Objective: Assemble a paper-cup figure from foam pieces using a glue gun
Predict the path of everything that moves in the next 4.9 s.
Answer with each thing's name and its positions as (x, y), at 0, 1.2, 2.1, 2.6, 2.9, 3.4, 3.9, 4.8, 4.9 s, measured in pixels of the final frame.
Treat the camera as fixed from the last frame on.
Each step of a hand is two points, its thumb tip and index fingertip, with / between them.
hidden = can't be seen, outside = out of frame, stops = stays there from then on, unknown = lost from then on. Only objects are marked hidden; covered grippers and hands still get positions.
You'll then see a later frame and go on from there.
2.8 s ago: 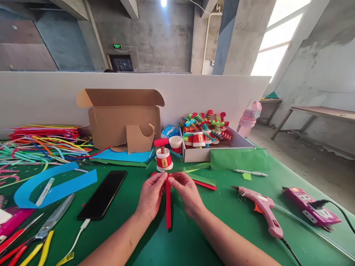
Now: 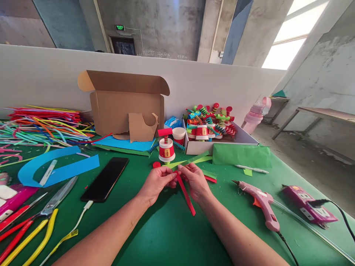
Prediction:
joined red and green paper strips: (177, 173) (175, 173) (179, 168) (176, 170) (174, 169) (173, 169) (173, 170) (172, 170) (171, 183)
left hand: (183, 174)/(176, 176) (179, 171)/(174, 173) (173, 168)/(172, 167) (176, 172)/(178, 173) (177, 169)/(175, 168) (176, 168)/(170, 169) (178, 170)/(173, 171) (177, 171)/(174, 171) (174, 185)/(172, 183)
right hand: (178, 165)/(183, 170) (176, 166)/(182, 170) (178, 165)/(183, 170) (178, 170)/(181, 171) (178, 170)/(178, 172) (171, 173)/(177, 174) (171, 172)/(177, 174) (174, 176)/(175, 171) (171, 192)/(173, 187)

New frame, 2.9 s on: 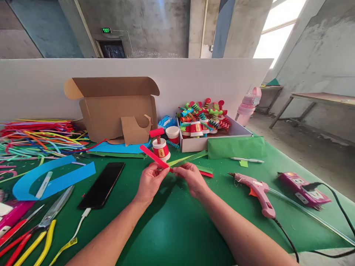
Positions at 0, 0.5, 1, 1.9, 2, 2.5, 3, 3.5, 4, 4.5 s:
joined red and green paper strips: (169, 168) (167, 168) (167, 169) (164, 170) (161, 182) outside outside outside outside outside
left hand: (171, 168)/(169, 166) (170, 166)/(164, 168) (171, 168)/(168, 170) (168, 169)/(166, 170) (164, 184)/(164, 182) outside outside outside outside outside
right hand: (173, 168)/(173, 170) (165, 172)/(171, 172) (164, 171)/(172, 172) (164, 175)/(167, 169) (160, 191)/(164, 186) outside outside outside outside outside

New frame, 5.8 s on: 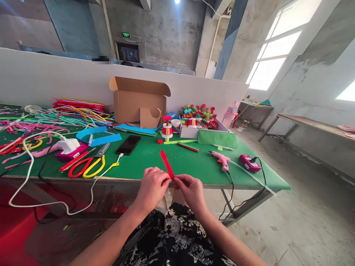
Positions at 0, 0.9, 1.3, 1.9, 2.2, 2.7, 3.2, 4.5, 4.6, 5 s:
left hand: (169, 178)/(169, 184) (177, 181)/(176, 178) (173, 178)/(169, 182) (174, 178)/(168, 186) (174, 180)/(171, 183) (173, 181)/(170, 181) (173, 179)/(168, 184) (175, 182)/(171, 183) stops

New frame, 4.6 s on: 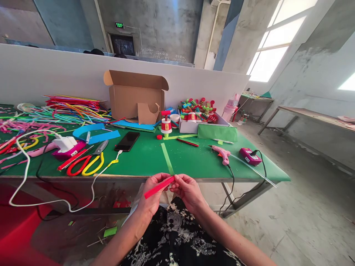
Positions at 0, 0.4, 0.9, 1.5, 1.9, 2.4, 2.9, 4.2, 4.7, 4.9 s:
right hand: (176, 175)/(174, 180) (175, 176)/(174, 178) (175, 175)/(175, 177) (172, 177)/(174, 180) (173, 175)/(174, 179) (192, 163)/(194, 167) (171, 179)/(172, 181) (177, 175)/(176, 178) stops

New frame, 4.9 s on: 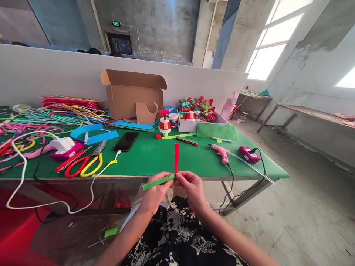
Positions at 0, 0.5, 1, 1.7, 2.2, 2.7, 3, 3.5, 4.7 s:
left hand: (179, 179)/(175, 178) (175, 175)/(172, 179) (171, 170)/(170, 178) (171, 173)/(167, 177) (177, 176)/(171, 180) (178, 176)/(175, 182) (176, 176)/(175, 179) (176, 174)/(172, 178) (173, 173)/(169, 177)

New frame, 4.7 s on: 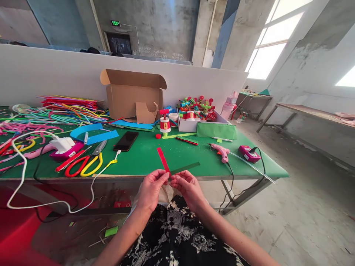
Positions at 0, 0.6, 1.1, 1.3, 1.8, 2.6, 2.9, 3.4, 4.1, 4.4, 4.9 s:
left hand: (173, 173)/(169, 176) (179, 177)/(173, 178) (177, 177)/(174, 179) (176, 176)/(175, 175) (169, 171)/(165, 175) (178, 175)/(175, 181) (174, 175)/(173, 184) (175, 180)/(173, 189) (172, 173)/(172, 177) (176, 175)/(173, 178) (173, 175)/(169, 177)
right hand: (176, 175)/(177, 177) (175, 177)/(176, 179) (173, 176)/(173, 177) (176, 174)/(177, 175) (172, 177)/(174, 181) (174, 176)/(174, 180) (172, 178)/(172, 176) (180, 169)/(181, 176) (183, 166)/(178, 170) (174, 173)/(174, 175) (177, 174)/(175, 177)

